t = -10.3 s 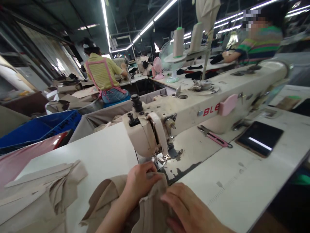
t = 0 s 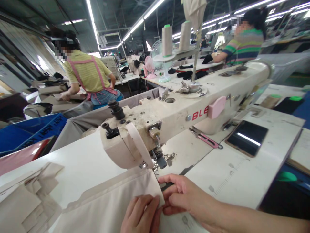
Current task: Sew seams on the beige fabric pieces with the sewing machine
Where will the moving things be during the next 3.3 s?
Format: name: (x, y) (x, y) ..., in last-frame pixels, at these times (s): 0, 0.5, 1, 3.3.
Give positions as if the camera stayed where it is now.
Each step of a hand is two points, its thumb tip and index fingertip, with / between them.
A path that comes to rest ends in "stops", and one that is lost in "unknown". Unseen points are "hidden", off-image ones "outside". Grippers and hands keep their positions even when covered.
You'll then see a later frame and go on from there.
beige fabric piece: (110, 206) (108, 207) (109, 206) (126, 201)
right hand: (171, 205)/(158, 185) (170, 209)/(159, 199) (162, 207)/(160, 213) (155, 194)/(160, 199)

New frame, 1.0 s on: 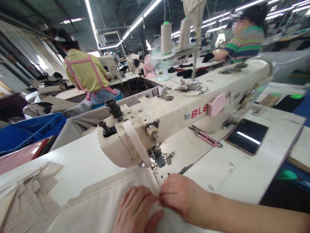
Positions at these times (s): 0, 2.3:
beige fabric piece: (108, 204) (125, 199)
right hand: (161, 204)/(159, 210) (153, 192)/(158, 197)

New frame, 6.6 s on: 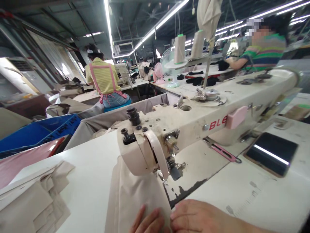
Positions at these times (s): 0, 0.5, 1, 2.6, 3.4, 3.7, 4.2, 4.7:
beige fabric piece: hidden (125, 191) (129, 184) (124, 211) (121, 213) (119, 210) (120, 200) (118, 202)

